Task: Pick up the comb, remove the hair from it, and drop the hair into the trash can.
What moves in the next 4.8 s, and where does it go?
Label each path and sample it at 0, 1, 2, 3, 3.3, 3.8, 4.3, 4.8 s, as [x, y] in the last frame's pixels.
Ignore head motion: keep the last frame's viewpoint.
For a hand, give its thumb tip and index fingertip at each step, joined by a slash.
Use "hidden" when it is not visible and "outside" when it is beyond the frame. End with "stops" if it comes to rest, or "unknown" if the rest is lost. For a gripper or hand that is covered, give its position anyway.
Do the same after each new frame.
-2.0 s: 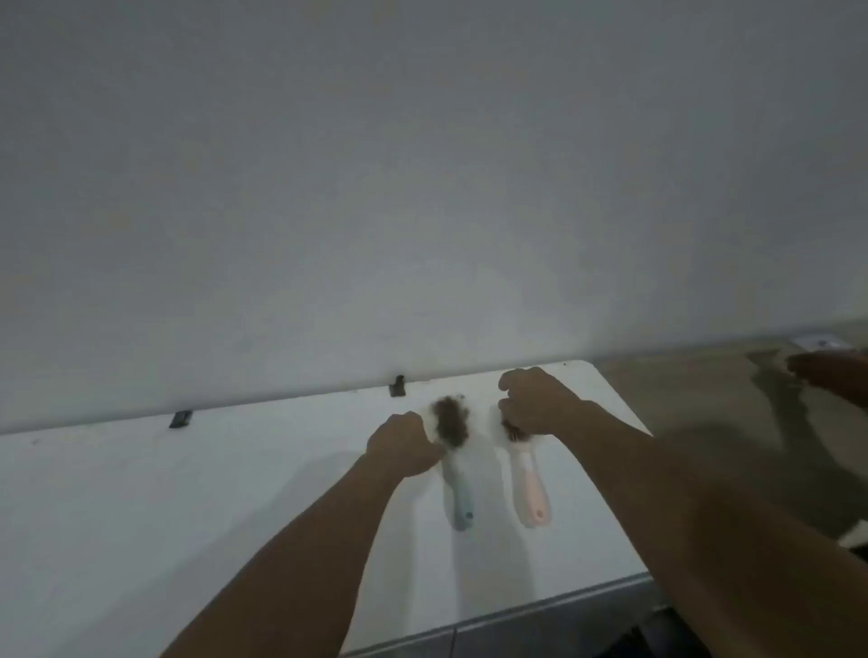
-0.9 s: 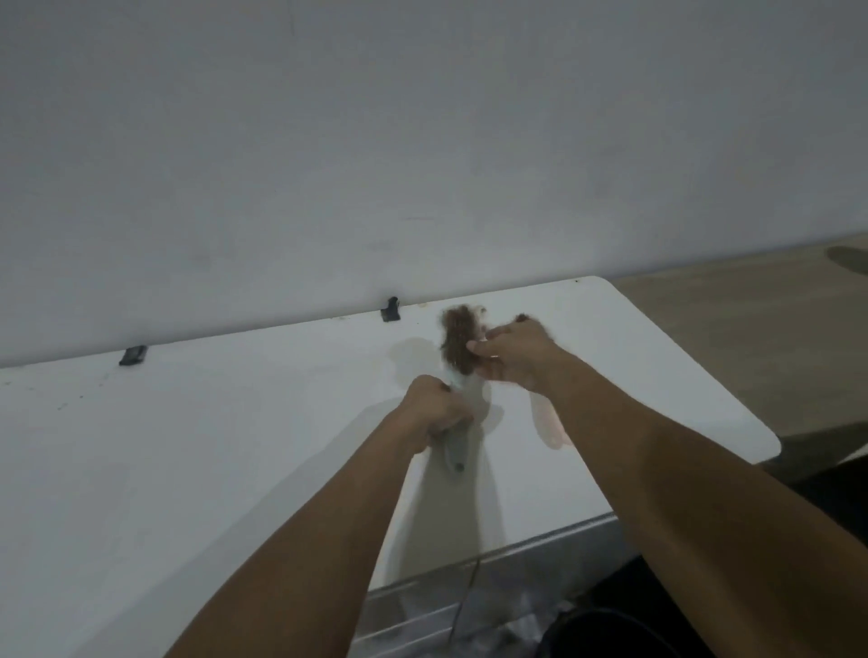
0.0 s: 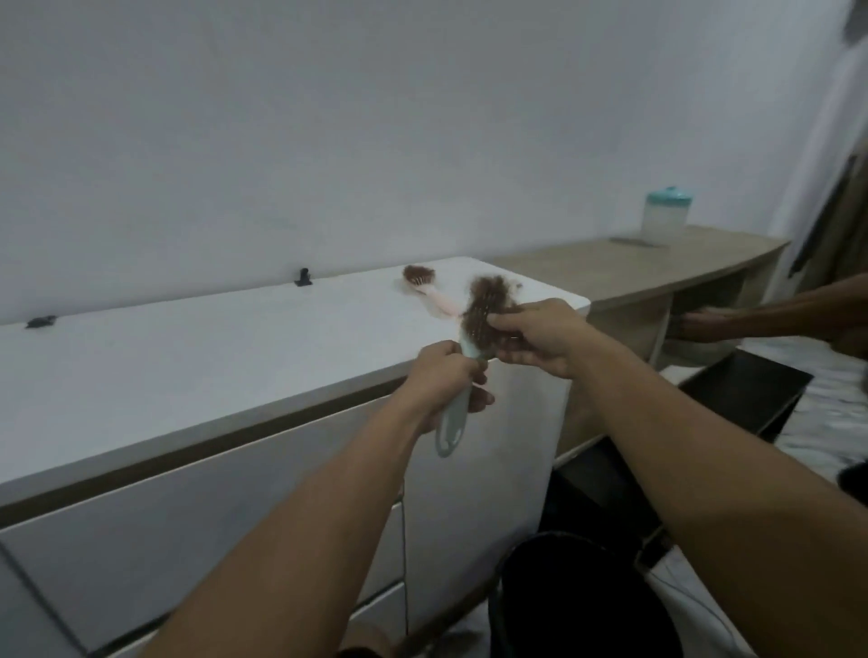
mint green hairbrush: [471, 364] [543, 541] [558, 594] [550, 579] [550, 576] [567, 594] [567, 594] [548, 584]
large brown hair clump: [486, 309] [564, 511] [589, 576] [586, 566] [602, 557] [596, 559] [600, 556] [609, 568]
left hand: [482, 371]/[481, 367] [558, 520]/[545, 554] [586, 594]/[571, 618] [573, 583]/[555, 608] [568, 583]/[553, 607] [596, 561]/[556, 624] [603, 577]/[558, 627] [573, 569]/[540, 614]
right hand: [487, 325]/[490, 326] [574, 516]/[584, 517] [608, 569]/[600, 561] [586, 551]/[582, 539] [626, 549]/[613, 536] [607, 542]/[598, 531] [608, 541]/[597, 532] [647, 551]/[635, 533]

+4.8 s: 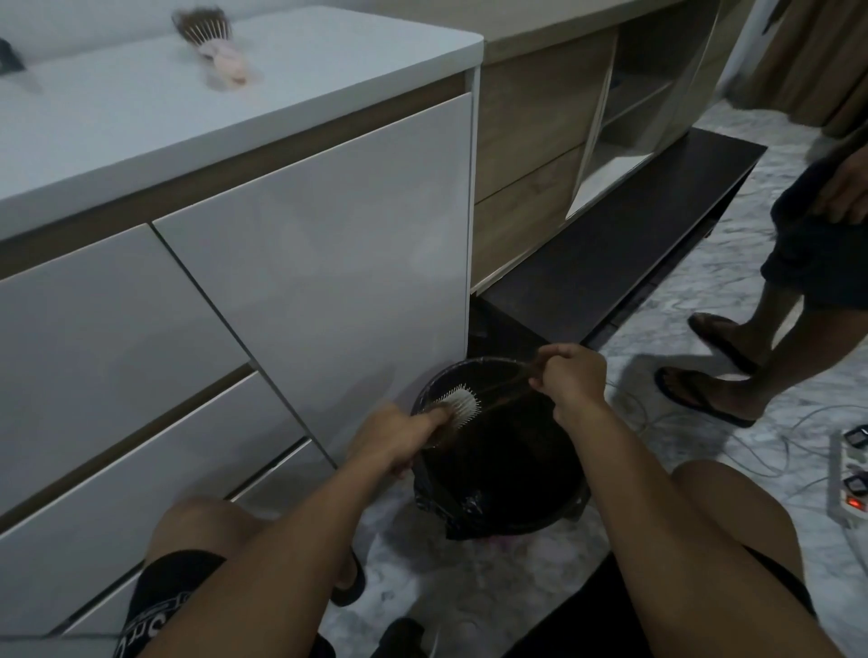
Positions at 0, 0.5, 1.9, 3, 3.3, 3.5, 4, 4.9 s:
mint green hairbrush: [431, 423] [436, 392] [422, 384] [433, 374] [437, 375] [431, 374] [430, 369] [416, 370]
large brown hair clump: [502, 393] [465, 396] [451, 366] [466, 366] [461, 359] [468, 369] [459, 361] [454, 365]
left hand: [459, 403]/[427, 452] [453, 385]/[437, 419] [434, 359]/[436, 378] [455, 357]/[448, 390] [458, 363]/[446, 397] [454, 360]/[440, 399] [451, 351]/[440, 391] [432, 347]/[429, 383]
right hand: [549, 366]/[536, 350] [488, 397]/[480, 366] [476, 382]/[479, 365] [484, 369]/[478, 342] [467, 367]/[464, 348] [488, 362]/[485, 358] [467, 367]/[471, 354] [475, 372]/[473, 372]

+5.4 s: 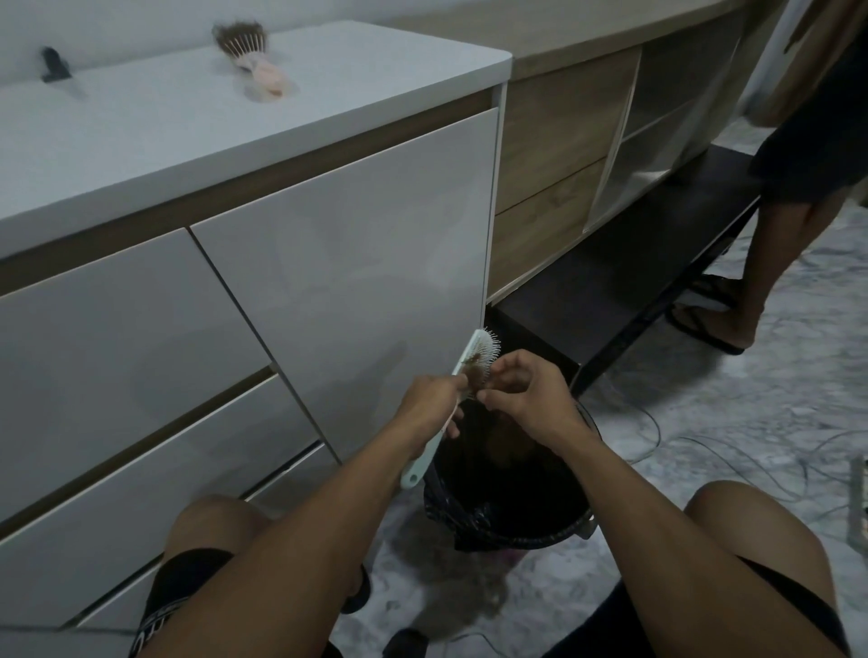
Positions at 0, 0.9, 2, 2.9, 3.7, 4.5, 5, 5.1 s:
mint green hairbrush: [450, 395] [458, 405] [474, 392] [479, 398] [464, 401] [475, 401] stops
large brown hair clump: [477, 377] [507, 382] [510, 420] [519, 430] [519, 430] hidden hidden hidden
left hand: [464, 375]/[460, 394] [462, 396]/[467, 408] [473, 388]/[482, 400] [483, 396]/[486, 417] [467, 391]/[471, 407] [479, 406]/[483, 409] [486, 413]/[492, 412] [486, 412]/[491, 416]
right hand: [478, 398]/[489, 376] [525, 362]/[520, 356] [494, 382]/[494, 376] [497, 377]/[503, 370] [526, 378]/[519, 366] [532, 382]/[530, 372] [513, 370]/[519, 373] [519, 361]/[524, 357]

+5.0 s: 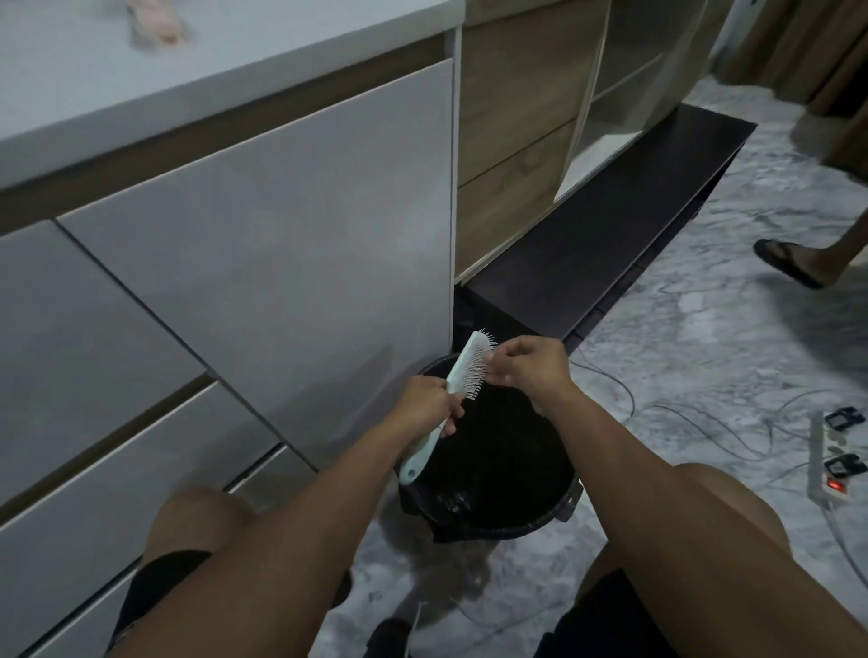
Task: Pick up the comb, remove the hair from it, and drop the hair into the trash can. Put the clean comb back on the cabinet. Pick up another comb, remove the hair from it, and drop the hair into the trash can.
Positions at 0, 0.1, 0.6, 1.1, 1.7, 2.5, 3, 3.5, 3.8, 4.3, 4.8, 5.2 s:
mint green hairbrush: [449, 400] [449, 401] [439, 401] [416, 391] [409, 390] [397, 365] [210, 95] outside outside outside outside outside
left hand: [457, 407]/[463, 406] [457, 407]/[462, 410] [439, 406]/[443, 418] [422, 389]/[428, 396] [413, 378]/[424, 389] [401, 386]/[404, 380] [226, 156]/[220, 130] outside outside outside outside outside
right hand: [484, 359]/[491, 361] [490, 348]/[495, 343] [501, 329]/[501, 336] [495, 322]/[492, 331] [444, 338]/[455, 329] [437, 295]/[452, 280] outside outside outside outside outside outside

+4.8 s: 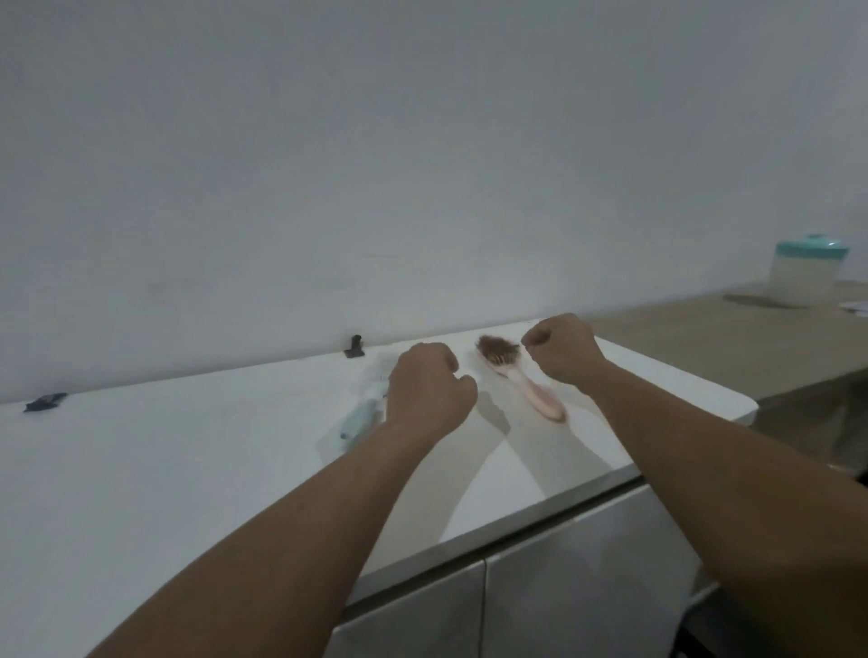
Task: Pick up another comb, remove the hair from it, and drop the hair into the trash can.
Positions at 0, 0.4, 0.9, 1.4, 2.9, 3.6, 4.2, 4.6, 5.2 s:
pink hairbrush: [521, 380] [521, 380] [520, 395] [574, 426] outside outside outside outside outside
small brown hair clump: [498, 349] [498, 349] [518, 353] [592, 363] outside outside outside outside outside
left hand: [462, 375]/[456, 365] [547, 375]/[529, 384] [533, 396]/[517, 389] [597, 472]/[566, 413] outside outside outside outside outside
right hand: [540, 348]/[522, 347] [566, 377]/[568, 374] [568, 376]/[570, 378] [615, 392]/[635, 379] outside outside outside outside outside

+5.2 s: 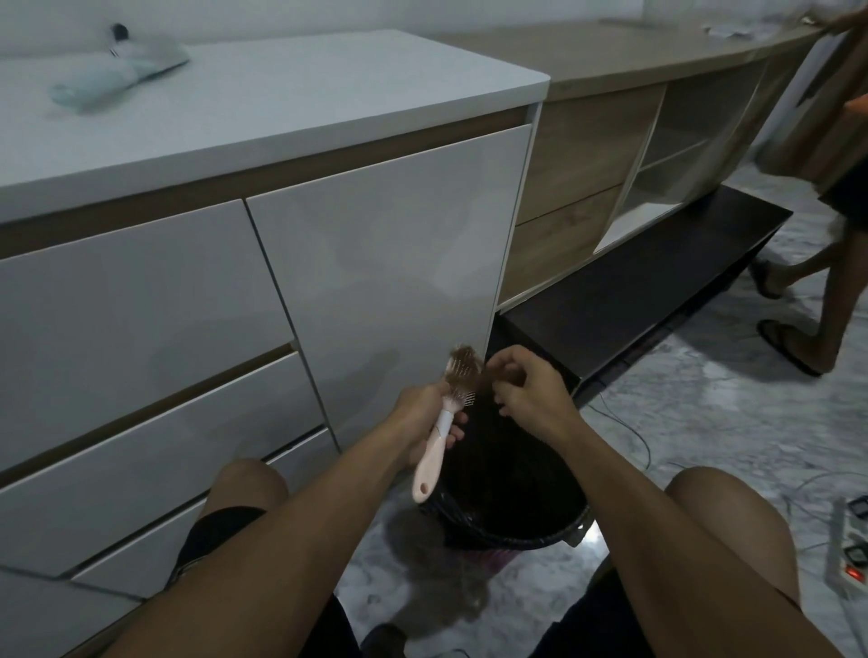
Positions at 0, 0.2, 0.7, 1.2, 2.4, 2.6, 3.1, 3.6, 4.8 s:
pink hairbrush: [445, 421] [446, 417] [448, 406] [449, 404] [450, 396] [451, 397] [450, 400] [446, 400] [446, 412]
small brown hair clump: [468, 369] [468, 364] [475, 352] [479, 357] [469, 341] [481, 343] [487, 355] [495, 356] [490, 382]
left hand: [449, 391]/[463, 409] [450, 400]/[468, 407] [459, 390]/[468, 396] [450, 387]/[462, 388] [448, 385]/[464, 383] [457, 381]/[469, 383] [451, 389]/[465, 389] [445, 393]/[459, 393] [448, 402]/[463, 403]
right hand: [496, 384]/[487, 370] [467, 402]/[460, 375] [465, 384]/[474, 363] [499, 368]/[493, 359] [481, 382]/[481, 386] [480, 367]/[496, 355] [502, 367]/[503, 357] [518, 366]/[513, 362] [476, 383]/[488, 364]

